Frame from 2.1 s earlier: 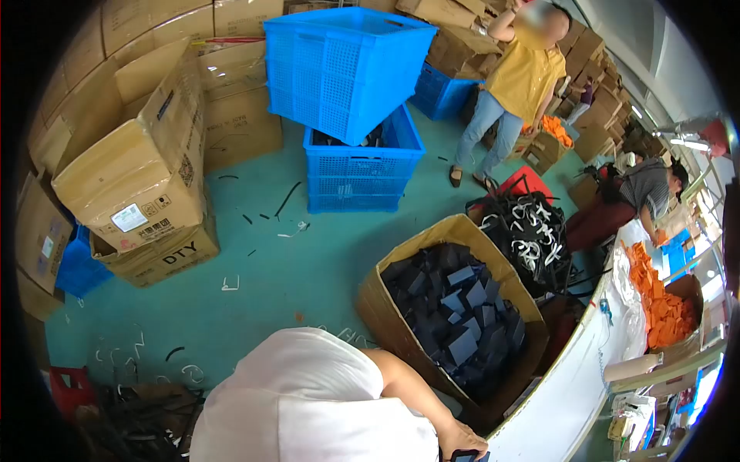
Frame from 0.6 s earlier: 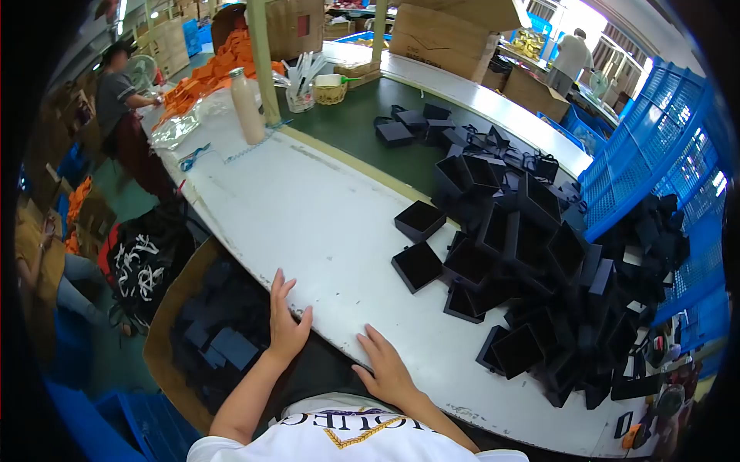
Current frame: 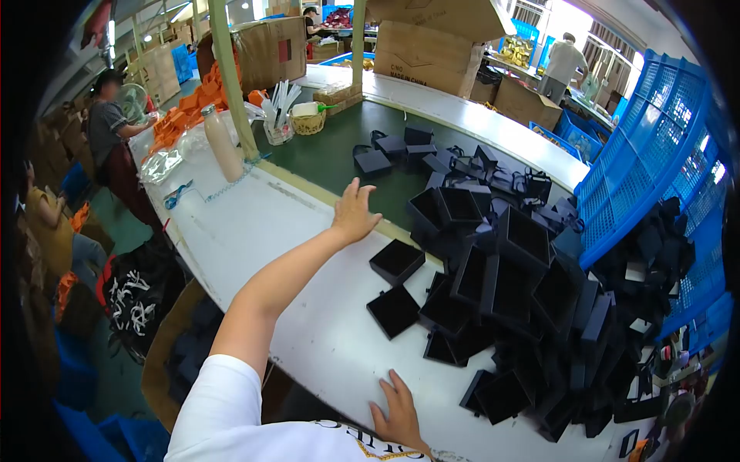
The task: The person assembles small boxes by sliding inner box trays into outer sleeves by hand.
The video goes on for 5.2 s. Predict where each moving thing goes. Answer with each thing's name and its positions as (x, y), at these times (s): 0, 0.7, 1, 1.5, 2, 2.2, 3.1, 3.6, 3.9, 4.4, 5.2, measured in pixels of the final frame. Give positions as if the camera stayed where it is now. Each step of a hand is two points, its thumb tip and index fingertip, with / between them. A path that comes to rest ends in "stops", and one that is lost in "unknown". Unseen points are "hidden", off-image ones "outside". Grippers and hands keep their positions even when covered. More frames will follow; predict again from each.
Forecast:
navy box sleeve with ribbon handles: (372, 162) (356, 202) (345, 227) (325, 371) (329, 376) (330, 375) (338, 369) (334, 368) (298, 365) (281, 366) (279, 371)
black inner box tray: (394, 311) (394, 311) (394, 311) (394, 311) (394, 311) (394, 311) (394, 311) (393, 308) (401, 344) (397, 363) (362, 331)

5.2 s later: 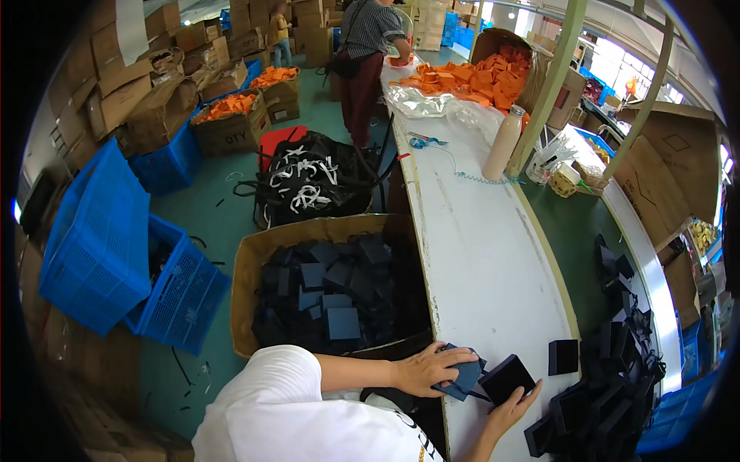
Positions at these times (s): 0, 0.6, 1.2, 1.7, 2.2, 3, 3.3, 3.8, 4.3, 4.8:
navy box sleeve with ribbon handles: (459, 372) (460, 368) (460, 382) (410, 336) hidden hidden hidden hidden hidden hidden
black inner box tray: (506, 381) (493, 382) (491, 392) hidden hidden hidden hidden hidden hidden hidden
navy box tray with white inside: hidden hidden hidden hidden hidden hidden hidden hidden (609, 317) (539, 291)
left hand: (443, 390)/(442, 382) (444, 389)/(442, 379) (447, 405)/(472, 384) (402, 358)/(409, 333) (483, 318)/(495, 311) (632, 323)/(632, 295) (633, 352)/(640, 333) (616, 330)/(625, 328) (623, 323)/(633, 317) (570, 284)/(569, 282)
right hand: (525, 390)/(542, 380) (504, 385)/(520, 372) (501, 384)/(502, 370) (486, 375)/(497, 356) (508, 378)/(528, 369) (505, 374)/(522, 367) stops

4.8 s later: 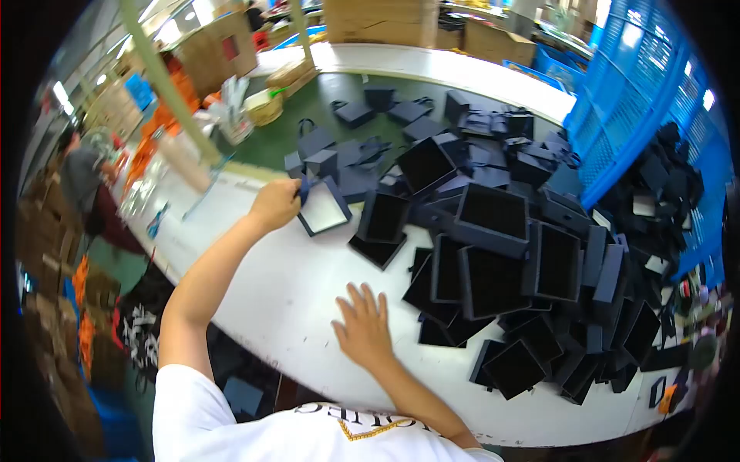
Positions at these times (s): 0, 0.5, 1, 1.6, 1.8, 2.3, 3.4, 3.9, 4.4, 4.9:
navy box sleeve with ribbon handles: (316, 144) (251, 285) (260, 289) (262, 295) (258, 316) (291, 366) (305, 365) (304, 364) (315, 361) (296, 349)
navy box sleeve with ribbon handles: (323, 165) (304, 252) stops
navy box tray with white inside: (323, 208) (340, 292) (405, 312) (408, 330) (401, 335) (402, 335) (491, 147) stops
black inner box tray: (493, 216) (493, 216) (493, 216) (493, 216) (493, 216) (493, 216) (493, 216) (493, 216) (496, 219) (368, 343)
left hand: (296, 196)/(295, 194) (299, 296)/(300, 288) (269, 303)/(272, 285) (255, 321)/(254, 287) (254, 340)/(249, 302) (288, 389)/(286, 350) (332, 360)/(332, 342) (302, 377)/(294, 367) (308, 387)/(288, 379) (294, 377)/(276, 366)
right hand: (335, 325)/(340, 300) (327, 330)/(337, 307) (393, 353)/(397, 326) (400, 375)/(411, 351) (398, 365)/(408, 350) (398, 364)/(405, 349) (324, 411)/(316, 398) (323, 402)/(312, 384) (515, 293)/(521, 278) (376, 411)/(368, 403)

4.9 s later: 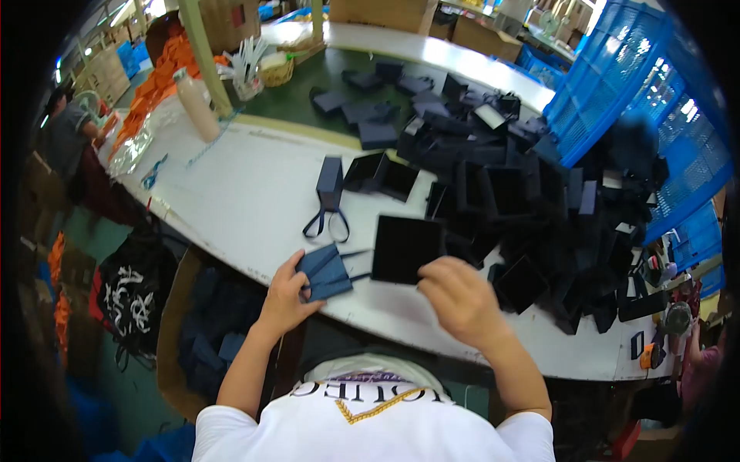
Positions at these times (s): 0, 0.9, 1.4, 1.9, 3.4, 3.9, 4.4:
navy box sleeve with ribbon handles: (324, 273) (311, 275) (319, 283) (326, 300) hidden hidden hidden
navy box sleeve with ribbon handles: (331, 181) (331, 181) (331, 181) (331, 181) (328, 202) (351, 276) (335, 292)
black inner box tray: (407, 249) (391, 298) (373, 258) (381, 299) hidden hidden hidden
left hand: (319, 305)/(303, 292) (306, 304)/(287, 298) (318, 314)/(298, 307) (324, 326)/(310, 305) (314, 226)/(324, 225) (321, 249)/(320, 240) (313, 286)/(320, 266)
right hand: (434, 294)/(431, 282) (399, 327)/(397, 268) (371, 289)/(381, 234) (379, 326)/(364, 270) (352, 297)/(366, 264) (364, 289)/(358, 259) (353, 286)/(337, 256)

